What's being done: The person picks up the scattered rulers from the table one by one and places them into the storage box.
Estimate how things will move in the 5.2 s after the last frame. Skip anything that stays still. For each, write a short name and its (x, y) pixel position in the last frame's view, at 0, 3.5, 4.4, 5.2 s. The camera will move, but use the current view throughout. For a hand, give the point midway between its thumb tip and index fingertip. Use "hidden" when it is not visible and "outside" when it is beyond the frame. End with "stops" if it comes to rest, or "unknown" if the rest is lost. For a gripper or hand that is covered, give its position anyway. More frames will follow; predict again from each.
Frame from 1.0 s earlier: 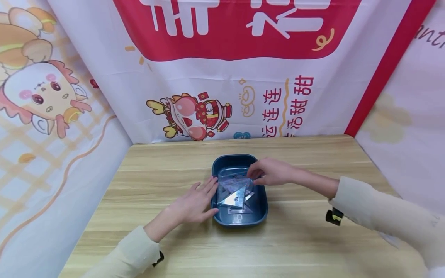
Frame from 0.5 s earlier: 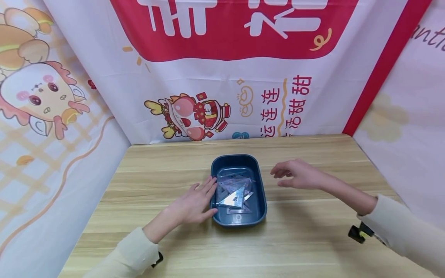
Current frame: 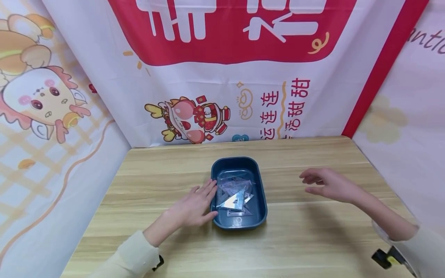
clear plastic protractor: (382, 229) hidden (369, 211) (343, 198)

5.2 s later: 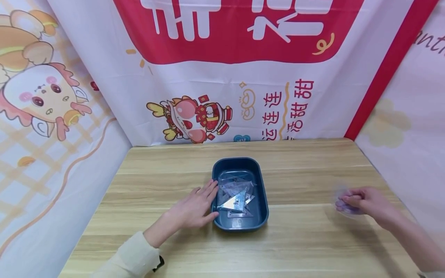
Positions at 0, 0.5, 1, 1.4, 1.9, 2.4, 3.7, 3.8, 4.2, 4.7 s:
clear plastic protractor: (346, 202) (327, 195) (308, 189) (295, 183) (278, 181) (258, 179) (242, 180) (242, 180) (238, 188) (238, 193)
right hand: (337, 200) (318, 195) (300, 190) (286, 184) (270, 182) (255, 182) (236, 177) (235, 177) (232, 180) (231, 175)

